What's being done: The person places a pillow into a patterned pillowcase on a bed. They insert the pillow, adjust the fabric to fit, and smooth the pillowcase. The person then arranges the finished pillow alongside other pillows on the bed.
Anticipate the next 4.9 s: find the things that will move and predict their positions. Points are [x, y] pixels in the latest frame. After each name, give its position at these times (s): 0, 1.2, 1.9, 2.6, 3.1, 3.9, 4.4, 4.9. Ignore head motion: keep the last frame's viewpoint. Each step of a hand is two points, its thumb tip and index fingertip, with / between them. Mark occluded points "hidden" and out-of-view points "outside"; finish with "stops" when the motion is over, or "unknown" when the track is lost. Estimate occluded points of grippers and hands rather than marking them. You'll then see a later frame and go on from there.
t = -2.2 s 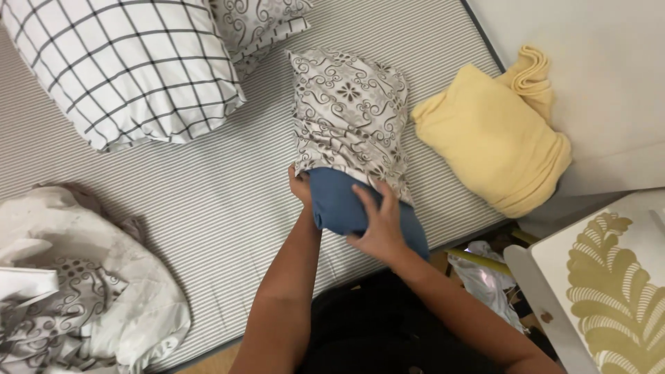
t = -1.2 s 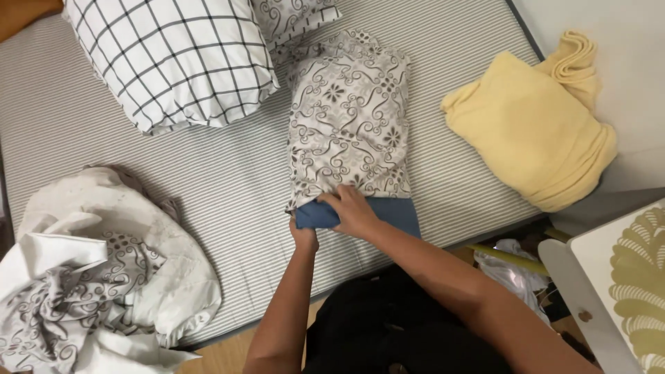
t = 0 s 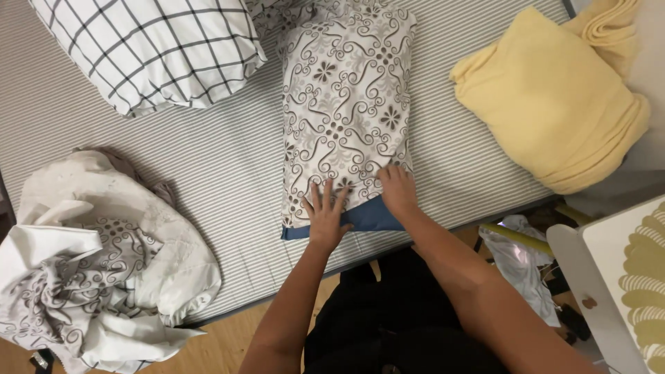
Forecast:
blue pillow: [366, 216] [372, 233] [423, 166] [368, 206] [389, 231] [426, 205] [453, 178] [432, 190]
grey floral patterned pillowcase: [346, 114] [357, 118] [387, 61] [365, 98] [374, 112] [383, 105] [399, 85] [431, 97]
left hand: [352, 229]/[346, 185] [349, 228]/[345, 183] [367, 196]/[360, 173] [329, 200]/[317, 181] [362, 223]/[364, 216] [398, 217]/[400, 192] [441, 168]/[435, 136] [509, 172]/[538, 153]
right hand: [388, 182]/[381, 175] [382, 202]/[389, 195] [336, 184]/[347, 147] [374, 173]/[368, 163] [411, 218]/[409, 216] [451, 190]/[480, 178] [468, 168]/[465, 157] [530, 129]/[522, 117]

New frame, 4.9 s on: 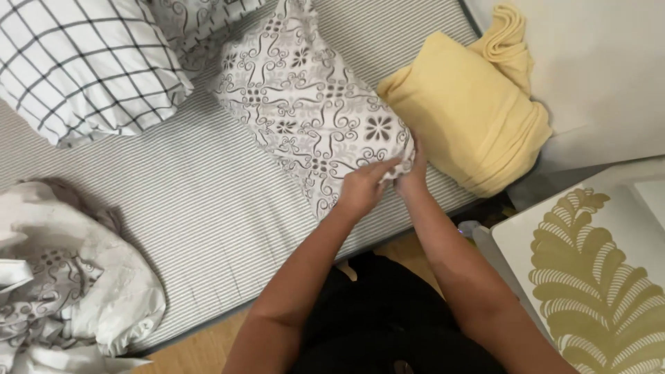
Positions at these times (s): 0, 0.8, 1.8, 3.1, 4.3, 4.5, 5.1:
blue pillow: [342, 199] [329, 216] [321, 198] hidden hidden hidden hidden
grey floral patterned pillowcase: [312, 114] [308, 114] [287, 119] [289, 131] [287, 133] [287, 133] [261, 138]
left hand: [383, 177]/[401, 158] [304, 227]/[311, 207] [274, 187]/[270, 172] [309, 228]/[320, 216] [301, 207]/[272, 206] [300, 209]/[281, 212] [249, 232]/[223, 233]
right hand: [409, 136]/[404, 126] [336, 218]/[343, 202] [322, 188]/[319, 183] [315, 182]/[305, 181] [388, 175]/[403, 164] [380, 159]/[389, 150] [324, 230]/[323, 213]

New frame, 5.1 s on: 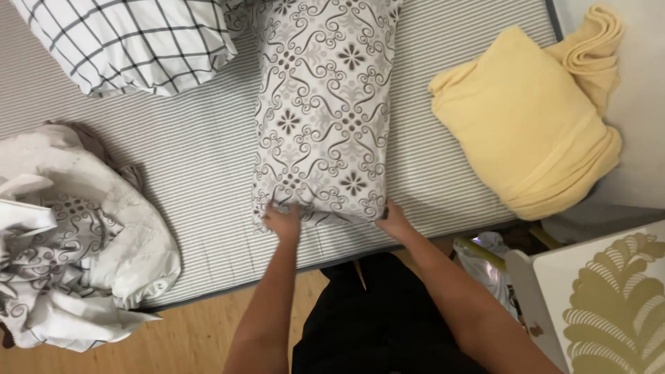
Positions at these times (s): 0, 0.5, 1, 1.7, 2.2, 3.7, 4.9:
grey floral patterned pillowcase: [324, 109] [321, 115] [325, 120] [323, 125] [335, 123] [378, 111] [342, 127]
left hand: [295, 205]/[269, 202] [312, 194]/[316, 196] [286, 195]/[287, 193] [309, 217]/[307, 191] [312, 209]/[315, 207] [352, 182]/[358, 164] [314, 195]/[307, 188]
right hand: [373, 217]/[373, 200] [377, 205]/[386, 209] [363, 221]/[376, 206] [349, 212]/[356, 210] [359, 224]/[361, 222] [315, 167]/[341, 124] [359, 191]/[365, 191]

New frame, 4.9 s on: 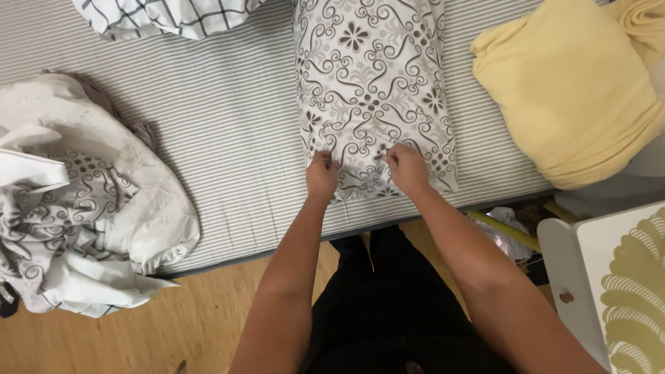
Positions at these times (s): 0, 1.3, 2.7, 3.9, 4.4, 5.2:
grey floral patterned pillowcase: [372, 88] [365, 82] [359, 51] [359, 51] [359, 51] [361, 81]
left hand: [335, 163]/[327, 156] [351, 167]/[346, 148] [385, 135]/[353, 94] [378, 91]/[354, 59] [356, 131]/[317, 110] [312, 138]/[313, 142]
right hand: [385, 159]/[391, 159] [408, 161]/[418, 151] [367, 120]/[370, 89] [350, 44]/[354, 12] [398, 118]/[418, 91] [419, 121]/[399, 131]

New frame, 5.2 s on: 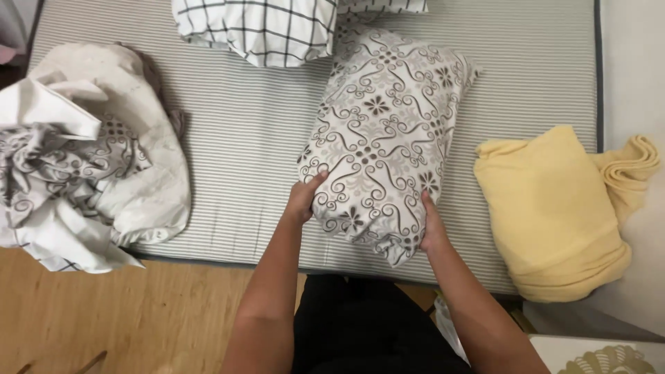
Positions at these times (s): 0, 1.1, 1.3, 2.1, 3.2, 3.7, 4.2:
grey floral patterned pillowcase: [381, 143] [326, 11] outside outside outside outside outside
left hand: [325, 176]/[325, 179] [247, 91]/[258, 59] [167, 21]/outside outside [199, 33]/[176, 55] [216, 52]/[206, 59] [221, 64]/[200, 58]
right hand: [423, 192]/[404, 194] [403, 143]/[396, 124] [377, 46]/[374, 29] outside [330, 38]/[376, 44] [320, 52]/[353, 51] [332, 85]/[353, 77]

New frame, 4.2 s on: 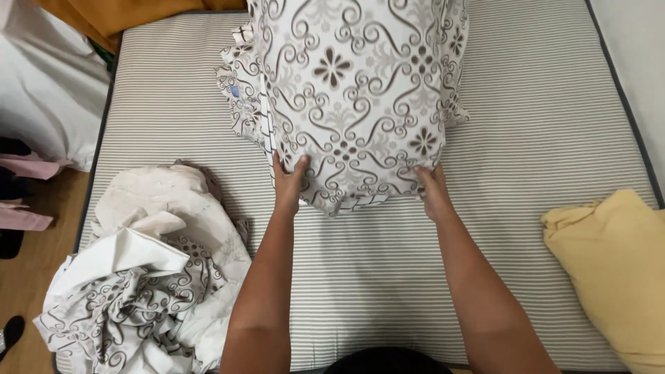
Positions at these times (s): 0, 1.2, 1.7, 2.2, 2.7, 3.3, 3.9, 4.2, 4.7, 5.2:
grey floral patterned pillowcase: [353, 93] [376, 174] [331, 241] [268, 291] [241, 282] [241, 263] stops
white checked pillow: [270, 140] [270, 140] [270, 140] [270, 140] [270, 140] [270, 140] [334, 99] [342, 97] [389, 117] [335, 274]
left hand: [304, 158]/[275, 150] [343, 235]/[328, 214] [314, 294]/[303, 277] [242, 333]/[233, 314] [255, 324]/[232, 289] [299, 242]/[275, 210] [286, 151]/[252, 140] [289, 135]/[255, 123] [305, 127]/[295, 115] [276, 215]/[256, 199]
right hand: [417, 167]/[429, 153] [447, 205]/[448, 178] [407, 257]/[410, 235] [341, 300]/[342, 279] [275, 301]/[301, 270] [319, 234]/[335, 214] [372, 140]/[406, 136] [368, 150]/[377, 143] [415, 170]/[436, 151] [420, 243]/[422, 214]

